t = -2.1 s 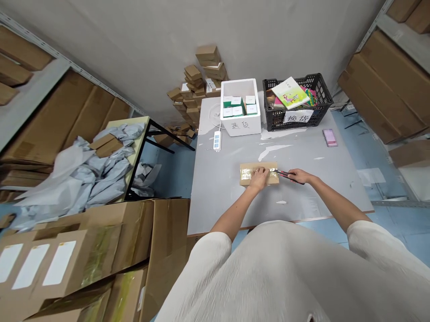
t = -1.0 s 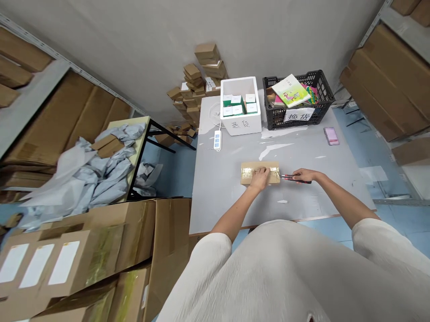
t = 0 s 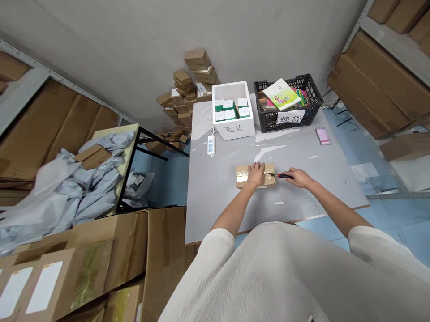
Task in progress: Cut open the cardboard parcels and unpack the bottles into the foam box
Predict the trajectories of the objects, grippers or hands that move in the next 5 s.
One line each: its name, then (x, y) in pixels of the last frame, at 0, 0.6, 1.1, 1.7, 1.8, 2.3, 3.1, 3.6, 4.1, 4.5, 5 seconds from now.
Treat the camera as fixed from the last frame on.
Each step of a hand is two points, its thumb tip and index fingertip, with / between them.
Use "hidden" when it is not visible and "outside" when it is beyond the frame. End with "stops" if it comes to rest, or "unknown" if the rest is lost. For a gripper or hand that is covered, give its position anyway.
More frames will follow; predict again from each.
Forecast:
red and black utility knife: (286, 175) (284, 177) (285, 176) (284, 175) (284, 175) (294, 164) (268, 165) (271, 171) (257, 155) (273, 157) (279, 165)
left hand: (264, 174)/(265, 164) (264, 174)/(265, 164) (264, 175)/(265, 164) (264, 175)/(265, 165) (264, 175)/(265, 165) (264, 175)/(265, 166) (258, 186)/(258, 180) (251, 181)/(256, 172) (274, 184)/(261, 168) (262, 187)/(264, 169) (264, 185)/(265, 172)
right hand: (286, 179)/(282, 173) (287, 180)/(284, 174) (287, 179)/(284, 174) (287, 178)/(283, 173) (286, 178)/(282, 173) (293, 171)/(290, 165) (269, 169)/(269, 168) (270, 175)/(271, 173) (258, 158)/(259, 156) (272, 162)/(274, 160) (279, 168)/(279, 171)

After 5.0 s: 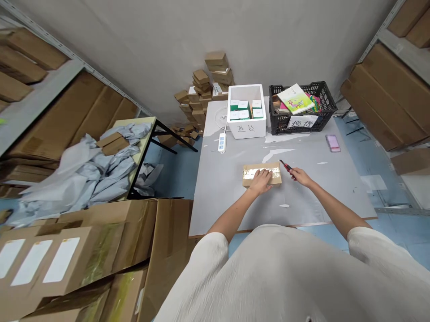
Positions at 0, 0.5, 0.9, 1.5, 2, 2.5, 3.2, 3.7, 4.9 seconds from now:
red and black utility knife: (288, 167) (289, 170) (285, 170) (289, 176) (291, 178) (290, 179) (289, 178) stops
left hand: (271, 186)/(274, 173) (271, 185)/(274, 175) (271, 186)/(274, 176) (271, 187)/(275, 177) (271, 187)/(274, 176) (268, 176)/(271, 167) (266, 175)/(271, 167) (267, 176)/(271, 167) (270, 175)/(271, 168)
right hand: (288, 171)/(287, 173) (292, 173)/(291, 172) (288, 171)/(287, 171) (290, 179)/(289, 179) (291, 180)/(292, 181) (292, 180)/(289, 179) (290, 181)/(287, 177) (292, 181)/(289, 176) (294, 178)/(290, 173)

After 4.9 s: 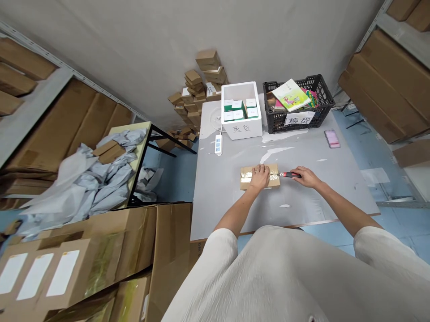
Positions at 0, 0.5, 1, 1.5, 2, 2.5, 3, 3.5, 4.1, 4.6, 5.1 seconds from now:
red and black utility knife: (290, 174) (290, 174) (290, 174) (288, 174) (297, 166) (291, 178) (301, 175) (302, 175) (300, 177) stops
left hand: (269, 175)/(269, 167) (272, 174)/(273, 166) (271, 174)/(272, 168) (271, 174)/(272, 168) (271, 174)/(272, 168) (271, 172)/(272, 167) (272, 175)/(271, 169) (256, 183)/(257, 176) (255, 184)/(254, 175) (250, 183)/(241, 170) (250, 187)/(248, 179)
right hand: (293, 177)/(290, 172) (292, 177)/(288, 173) (292, 177)/(288, 173) (291, 177)/(287, 172) (299, 171)/(297, 166) (293, 181)/(289, 177) (303, 179)/(303, 175) (300, 180)/(303, 179) (283, 174)/(282, 166) (278, 174)/(273, 166) (276, 156)/(278, 155)

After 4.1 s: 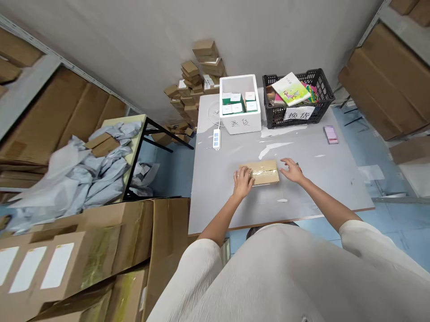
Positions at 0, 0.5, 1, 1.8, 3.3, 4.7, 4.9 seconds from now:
clear plastic cushioning wrap: hidden hidden (253, 175) (253, 175) (253, 175) (247, 176) (241, 178)
left hand: (252, 179)/(252, 170) (248, 178)/(239, 165) (248, 182)/(246, 174) (251, 194)/(254, 184) (250, 190)/(248, 165) stops
right hand: (281, 169)/(280, 161) (276, 169)/(271, 161) (274, 152)/(276, 150) (270, 169)/(272, 158) (288, 170)/(287, 164) (257, 180)/(256, 178) (250, 182)/(250, 184)

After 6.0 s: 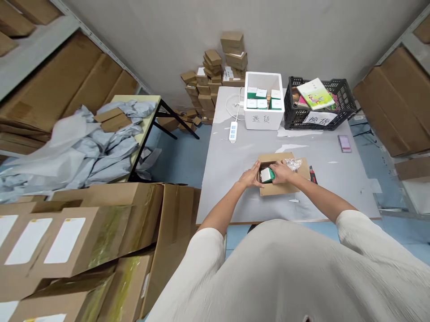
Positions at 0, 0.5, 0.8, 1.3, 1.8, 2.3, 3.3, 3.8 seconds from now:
small taped cardboard parcel: (279, 174) (280, 177) (280, 178) (280, 175) (277, 154) (276, 141) stops
green and white bottle carton: (268, 175) (270, 168) (269, 161) (292, 147) (317, 152) (296, 171) (281, 179) (283, 179)
right hand: (273, 180)/(271, 171) (274, 172)/(274, 159) (271, 166)/(274, 152) (294, 149)/(302, 137) (319, 154)/(328, 148) (296, 175)/(302, 168) (288, 188)/(282, 176) (288, 182)/(284, 174)

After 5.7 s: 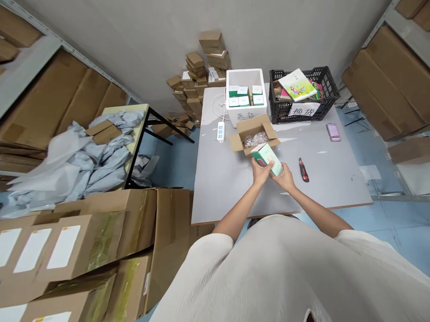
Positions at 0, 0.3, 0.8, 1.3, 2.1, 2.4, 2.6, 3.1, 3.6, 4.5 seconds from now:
green and white bottle carton: (267, 159) (266, 161) (266, 161) (268, 155) (266, 167) (270, 169) (271, 171) (268, 169) (271, 169) (272, 170)
left hand: (274, 162)/(262, 155) (269, 160)/(260, 156) (264, 161)/(263, 156) (259, 154)/(255, 151) (272, 171)/(261, 162) (274, 177)/(267, 164) (273, 178)/(267, 165) (272, 176)/(264, 160) (272, 176)/(265, 160) (270, 177)/(272, 166)
right hand: (270, 175)/(277, 164) (275, 171)/(276, 168) (278, 167)/(272, 168) (274, 169)/(276, 163) (273, 178)/(274, 165) (274, 174)/(272, 158) (274, 176)/(273, 162) (273, 174)/(274, 167) (276, 156)/(275, 157) (280, 165)/(278, 159)

